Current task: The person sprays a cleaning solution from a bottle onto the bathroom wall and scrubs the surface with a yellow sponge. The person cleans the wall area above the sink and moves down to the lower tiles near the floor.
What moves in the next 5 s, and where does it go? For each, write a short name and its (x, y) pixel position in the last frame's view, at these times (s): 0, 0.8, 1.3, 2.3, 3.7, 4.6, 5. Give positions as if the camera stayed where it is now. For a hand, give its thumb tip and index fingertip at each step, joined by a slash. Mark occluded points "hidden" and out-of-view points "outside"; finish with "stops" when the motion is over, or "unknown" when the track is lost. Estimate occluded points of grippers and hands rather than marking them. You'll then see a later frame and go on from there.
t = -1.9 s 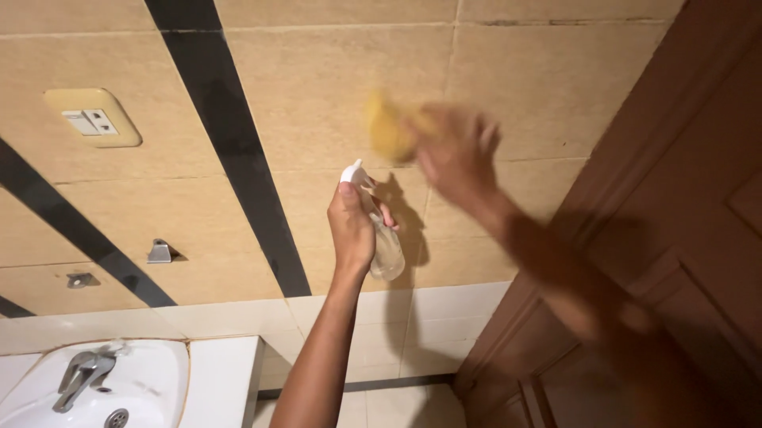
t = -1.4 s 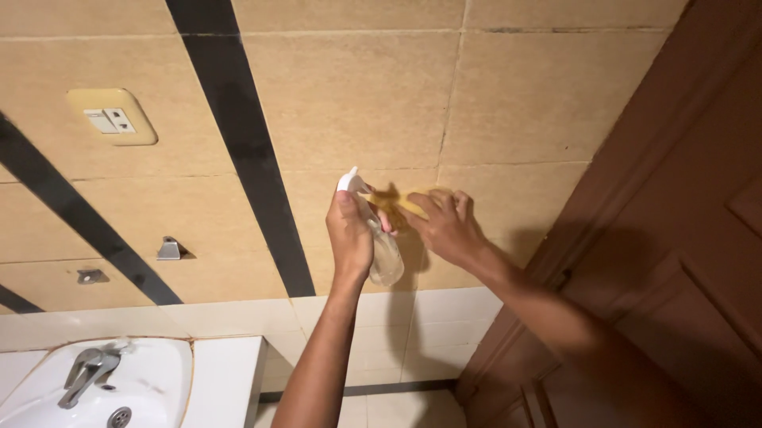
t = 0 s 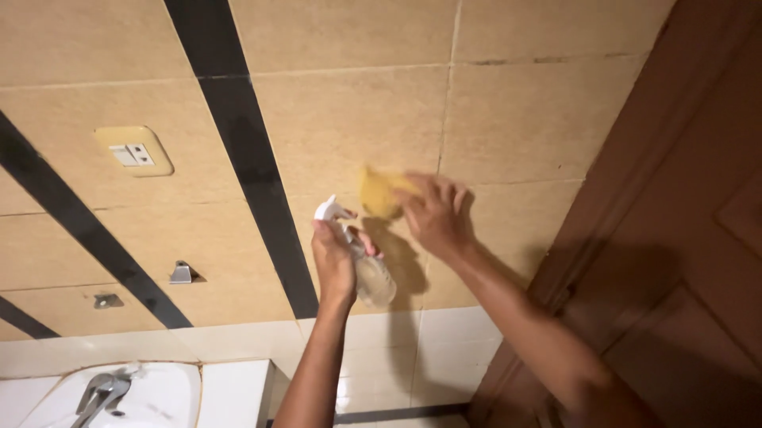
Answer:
clear spray bottle with white trigger: (362, 262) (345, 260) (345, 271) (335, 268) (327, 265) (308, 284) (316, 281)
yellow sponge: (393, 193) (371, 224) (383, 100) (380, 239) (358, 234) (371, 116) (351, 127)
left hand: (311, 222)/(353, 217) (286, 216)/(335, 219) (295, 223)/(341, 219) (266, 239)/(315, 223) (304, 238)/(293, 224) (229, 255)/(292, 239) (244, 245)/(306, 233)
right hand: (401, 216)/(394, 200) (391, 250)/(374, 235) (399, 135)/(388, 106) (393, 259)/(383, 241) (370, 257)/(366, 228) (391, 147)/(381, 119) (366, 157)/(357, 120)

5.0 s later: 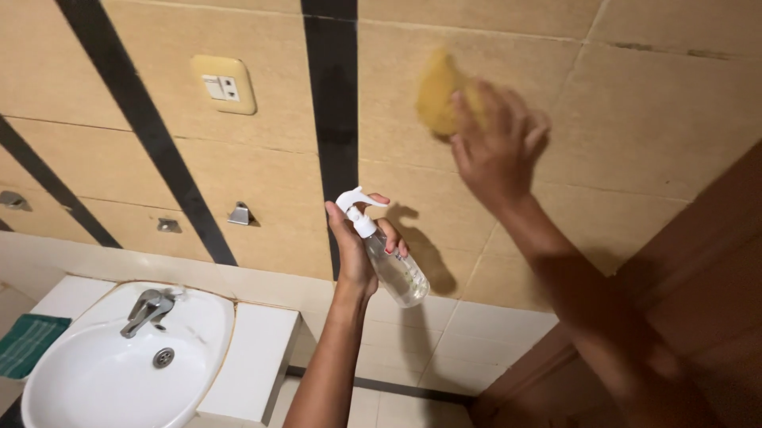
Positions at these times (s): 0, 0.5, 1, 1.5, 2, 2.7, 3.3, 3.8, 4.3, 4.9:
clear spray bottle with white trigger: (387, 256) (381, 243) (384, 261) (381, 267) (378, 275) (367, 277) (369, 286) (362, 298) (370, 313) (374, 315)
yellow sponge: (452, 99) (416, 210) (417, 72) (393, 148) (385, 204) (374, 212) (414, 254) (399, 188) (400, 237) (386, 221)
left hand: (323, 204)/(384, 203) (321, 196)/(375, 199) (332, 211)/(378, 215) (330, 226)/(372, 230) (329, 235)/(370, 236) (319, 237)/(359, 238) (321, 247)/(365, 251) (319, 261)/(359, 262) (334, 273)/(369, 279) (335, 277)/(372, 282)
right hand: (459, 134)/(463, 92) (438, 228)/(409, 220) (436, 96)/(417, 65) (418, 170)/(396, 149) (409, 214)/(389, 201) (386, 237)/(370, 212) (422, 274)/(417, 254) (414, 206)/(402, 192) (415, 248)/(401, 240) (406, 234)/(389, 223)

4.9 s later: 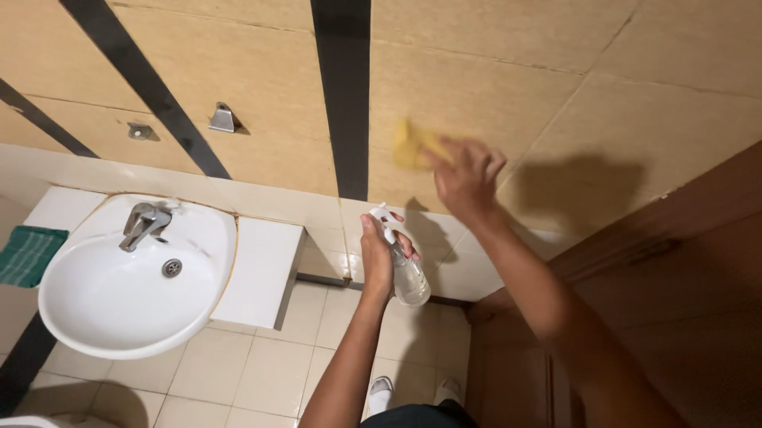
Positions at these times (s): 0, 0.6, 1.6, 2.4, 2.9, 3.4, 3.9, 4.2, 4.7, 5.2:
clear spray bottle with white trigger: (402, 262) (390, 271) (375, 283) (367, 289) (385, 286) (414, 287) (445, 298) (455, 293) stops
yellow sponge: (421, 147) (414, 184) (414, 224) (380, 206) (412, 130) (436, 199) (521, 149) (526, 143) (468, 226) (505, 151)
left hand: (359, 216)/(400, 221) (338, 231)/(377, 237) (324, 243)/(365, 247) (320, 247)/(362, 252) (339, 244)/(378, 248) (378, 239)/(413, 244) (416, 247)/(446, 263) (424, 240)/(456, 251) (430, 235)/(464, 251) (423, 242)/(454, 255)
right hand: (444, 165)/(426, 151) (436, 198)/(416, 190) (436, 236)/(417, 228) (398, 218)/(382, 210) (436, 152)/(412, 140) (456, 210)/(434, 201) (537, 169)/(536, 153) (530, 176)/(534, 152) (484, 243)/(470, 234) (525, 169)/(513, 153)

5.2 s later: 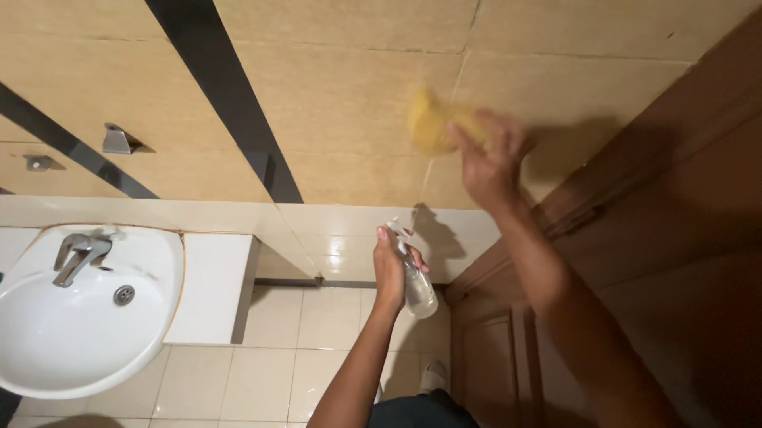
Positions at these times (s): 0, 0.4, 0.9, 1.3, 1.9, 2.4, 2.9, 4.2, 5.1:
clear spray bottle with white trigger: (413, 273) (411, 275) (403, 270) (397, 280) (399, 300) (415, 348) (425, 406) (372, 318) (418, 283)
yellow sponge: (443, 125) (471, 73) (420, 196) (429, 205) (440, 240) (453, 299) (455, 343) (444, 261) (497, 181)
left hand: (375, 228)/(410, 235) (378, 227)/(410, 241) (368, 223)/(402, 238) (363, 234)/(395, 240) (406, 260)/(397, 257) (423, 307)/(413, 299) (425, 359)/(415, 350) (390, 277)/(385, 272) (426, 243)/(421, 241)
right hand: (465, 140)/(450, 126) (480, 111)/(482, 78) (435, 210)/(423, 203) (444, 221)/(430, 205) (447, 261)/(448, 235) (459, 320)/(469, 291) (466, 361)/(474, 331) (445, 286)/(467, 256) (497, 208)/(516, 175)

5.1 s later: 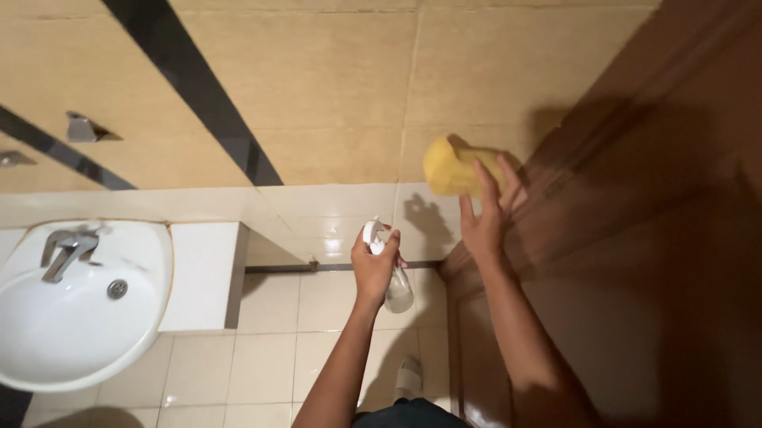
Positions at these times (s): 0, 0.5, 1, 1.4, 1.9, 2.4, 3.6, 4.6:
clear spray bottle with white trigger: (391, 271) (390, 275) (380, 285) (366, 286) (341, 298) (328, 309) (256, 303) (256, 288)
yellow sponge: (461, 169) (426, 175) (408, 176) (365, 87) (341, 201) (267, 132) (263, 200) (292, 215)
left hand: (397, 232)/(392, 230) (397, 238)/(391, 233) (379, 248)/(374, 241) (361, 242)/(361, 255) (328, 256)/(329, 262) (308, 272)/(305, 266) (250, 263)/(248, 261) (242, 247)/(252, 239)
right hand: (464, 195)/(477, 163) (442, 179)/(424, 175) (420, 182)/(408, 177) (389, 111)/(375, 82) (364, 205)/(342, 198) (301, 143)/(272, 126) (296, 208)/(266, 199) (312, 222)/(290, 212)

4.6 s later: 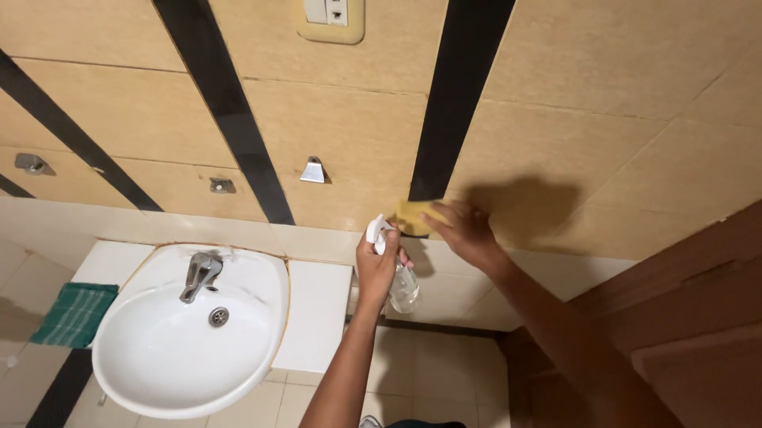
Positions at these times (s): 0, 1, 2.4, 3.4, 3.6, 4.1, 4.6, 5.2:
clear spray bottle with white trigger: (396, 270) (416, 217) (413, 207) (410, 220) (405, 226) (398, 234) (387, 244) (386, 237)
yellow sponge: (423, 218) (518, 32) outside (446, 57) (449, 57) (429, 130) (412, 123) (411, 160)
left hand: (394, 229)/(397, 227) (391, 173)/(422, 183) (367, 157)/(416, 157) (362, 176)/(408, 170) (356, 183)/(401, 178) (353, 192)/(393, 190) (344, 203)/(380, 208) (350, 203)/(374, 190)
right hand: (439, 226)/(422, 215) (512, 81)/(537, 16) (570, 7)/outside (465, 85)/(445, 51) (462, 91)/(458, 44) (453, 150)/(434, 129) (431, 143)/(415, 115) (432, 176)/(409, 158)

